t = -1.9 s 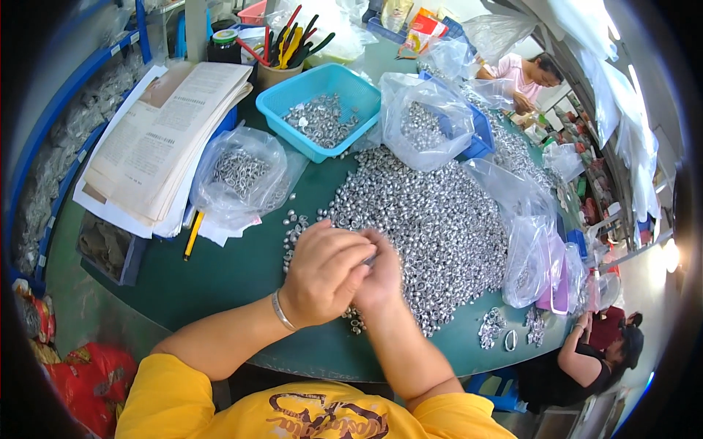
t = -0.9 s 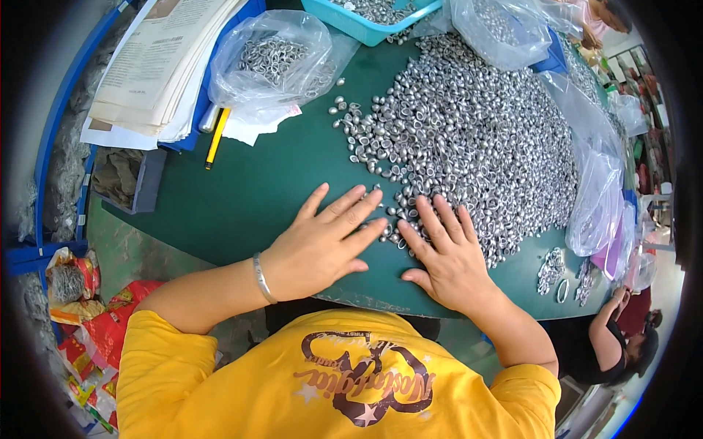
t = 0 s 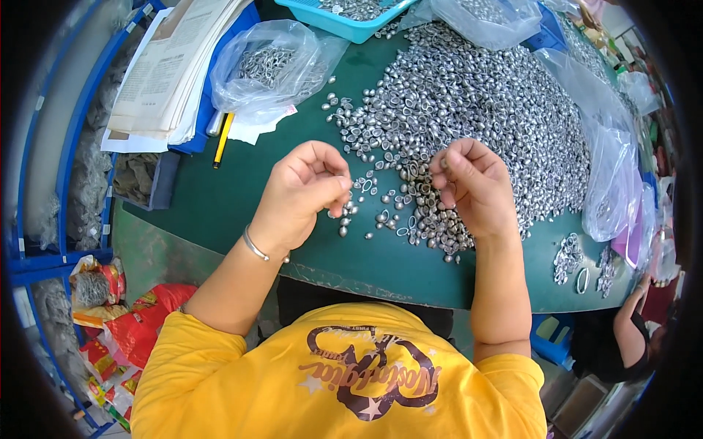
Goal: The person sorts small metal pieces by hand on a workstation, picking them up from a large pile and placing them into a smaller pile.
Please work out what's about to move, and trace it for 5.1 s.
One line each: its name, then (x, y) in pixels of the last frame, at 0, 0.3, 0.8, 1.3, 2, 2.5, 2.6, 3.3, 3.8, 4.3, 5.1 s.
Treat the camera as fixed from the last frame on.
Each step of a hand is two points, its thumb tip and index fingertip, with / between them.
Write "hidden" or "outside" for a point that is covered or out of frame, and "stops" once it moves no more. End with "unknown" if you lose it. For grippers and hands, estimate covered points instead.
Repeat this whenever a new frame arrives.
handful of small silver metal pieces: hidden hidden (367, 194) (372, 181) (347, 203) hidden hidden hidden hidden (379, 177) (388, 159)
left hand: (351, 183)/(346, 172) (382, 202)/(383, 189) (380, 199)/(382, 196) (376, 189)/(375, 176) (357, 191)/(361, 188) (387, 230)/(388, 223) (388, 229)/(391, 222) (412, 213)/(408, 206) (415, 191)/(420, 183) (406, 147)/(419, 148) (417, 162)/(414, 163)
right hand: (451, 153)/(446, 157) (411, 189)/(405, 184) (431, 183)/(422, 178) (457, 174)/(455, 175) (430, 223)/(430, 216) (433, 214)/(432, 210) (423, 220)/(424, 212) (441, 194)/(440, 194) (442, 192)/(442, 190) (433, 186)/(437, 182) (430, 201)/(436, 198)

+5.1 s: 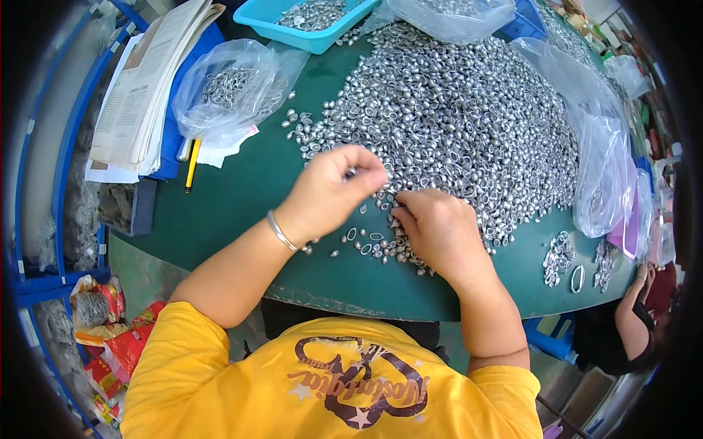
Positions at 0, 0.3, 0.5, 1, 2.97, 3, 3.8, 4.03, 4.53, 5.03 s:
handful of small silver metal pieces: (351, 172) (338, 182) hidden hidden hidden hidden hidden hidden hidden hidden
handful of small silver metal pieces: hidden (476, 198) (434, 205) hidden hidden hidden hidden hidden hidden hidden
left hand: (382, 174)/(381, 174) (357, 159)/(359, 156) (390, 200)/(392, 194) (361, 192)/(363, 186) (366, 207)/(372, 196) (365, 207)/(372, 196) (362, 179)/(361, 171) (363, 174)/(363, 166) (332, 152)/(334, 148) (282, 143)/(298, 145)
right hand: (401, 212)/(408, 208) (462, 179)/(468, 182) (416, 204)/(413, 203) (412, 193)/(412, 189) (396, 206)/(393, 200) (397, 205)/(394, 198) (385, 218)/(386, 212) (384, 225)/(385, 217) (643, 167)/(640, 164) (633, 114)/(628, 113)

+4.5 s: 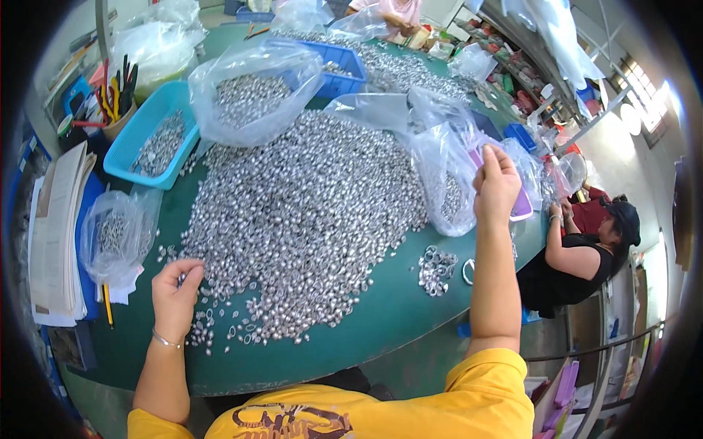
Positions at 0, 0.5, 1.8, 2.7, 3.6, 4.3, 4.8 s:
handful of small silver metal pieces: hidden hidden hidden (183, 332) hidden (165, 336) hidden
handful of small silver metal pieces: hidden hidden hidden (298, 295) hidden (247, 261) (257, 275)
left hand: (198, 272)/(200, 267) (161, 276)/(172, 274) (249, 300)/(247, 296) (189, 330)/(188, 324) (232, 297)/(228, 290) (168, 312)/(170, 311) (213, 291)/(208, 291)
right hand: (483, 148)/(480, 147) (468, 103)/(463, 106) (272, 286)/(267, 281) (290, 282)/(286, 286) (241, 280)/(237, 274) (247, 263)/(244, 257) (245, 284)/(240, 277)

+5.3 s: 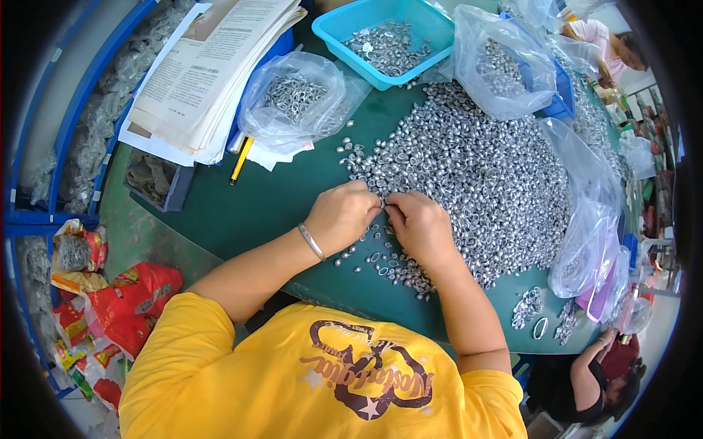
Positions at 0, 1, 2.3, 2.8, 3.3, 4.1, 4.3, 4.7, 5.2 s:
handful of small silver metal pieces: hidden hidden hidden (362, 193) (344, 216) hidden hidden hidden hidden
handful of small silver metal pieces: (437, 217) (446, 200) hidden hidden (438, 231) (453, 196) (456, 187) (446, 208) (433, 233)
left hand: (375, 209)/(375, 205) (385, 205)/(384, 199) (392, 197)/(392, 190) (385, 196)/(384, 191) (366, 203)/(370, 200) (350, 184)/(350, 186) (382, 170)/(385, 167) (385, 169)/(392, 166) (397, 215)/(391, 209)
right hand: (394, 207)/(392, 202) (425, 194)/(425, 193) (406, 200)/(408, 193) (421, 202)/(420, 207) (441, 208)/(434, 218) (418, 172)/(419, 168) (453, 169)/(447, 166) (407, 173)/(413, 176) (419, 209)/(414, 202)

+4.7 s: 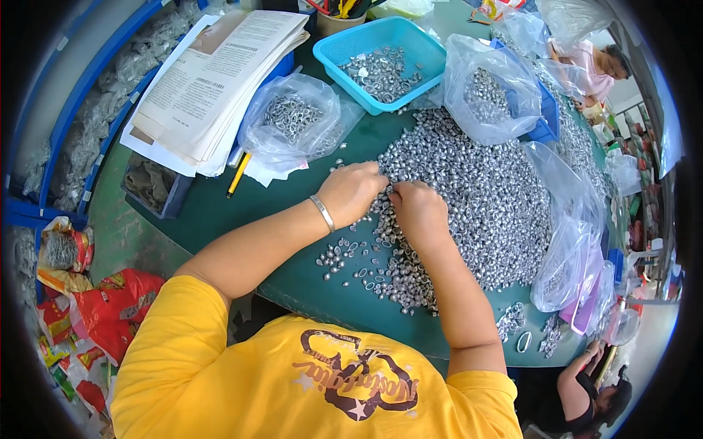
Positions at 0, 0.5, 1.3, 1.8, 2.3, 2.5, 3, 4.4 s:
handful of small silver metal pieces: (430, 226) (417, 250) hidden hidden hidden hidden hidden hidden
small silver metal bead: hidden hidden hidden (369, 217) (375, 208) (384, 97) hidden hidden
left hand: (374, 189)/(380, 187) (384, 232)/(379, 226) (381, 215)/(378, 215) (360, 214)/(355, 224) (369, 199)/(359, 213) (368, 103)/(379, 110) (313, 172)/(321, 174) (307, 235)/(312, 233)
right hand: (394, 194)/(400, 196) (405, 228)/(400, 220) (402, 218)/(401, 214) (396, 217)/(401, 218) (393, 216)/(395, 215) (396, 215)/(396, 215) (397, 221)/(398, 219) (360, 226)/(361, 222)

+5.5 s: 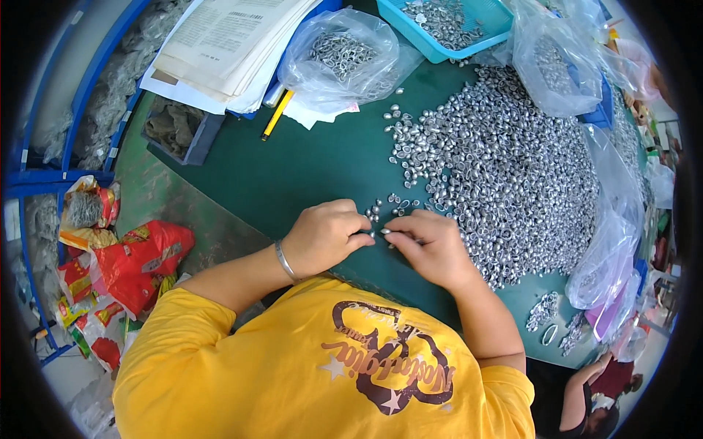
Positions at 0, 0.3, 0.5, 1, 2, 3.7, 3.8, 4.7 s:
handful of small silver metal pieces: hidden (335, 218) (322, 217) (435, 219) hidden hidden hidden hidden
left hand: (368, 242)/(364, 229) (361, 227)/(363, 222) (337, 199)/(346, 202) (442, 188)/(458, 197) (529, 27)/(523, 37) (424, 238)/(430, 233) (425, 235)/(430, 232) (414, 234)/(414, 226)
right hand: (396, 235)/(394, 229) (391, 219)/(384, 208) (397, 221)/(396, 210) (530, 211)/(512, 225) (520, 280)/(523, 275) (454, 246)/(457, 241) (452, 242)/(454, 237) (491, 260)/(493, 255)

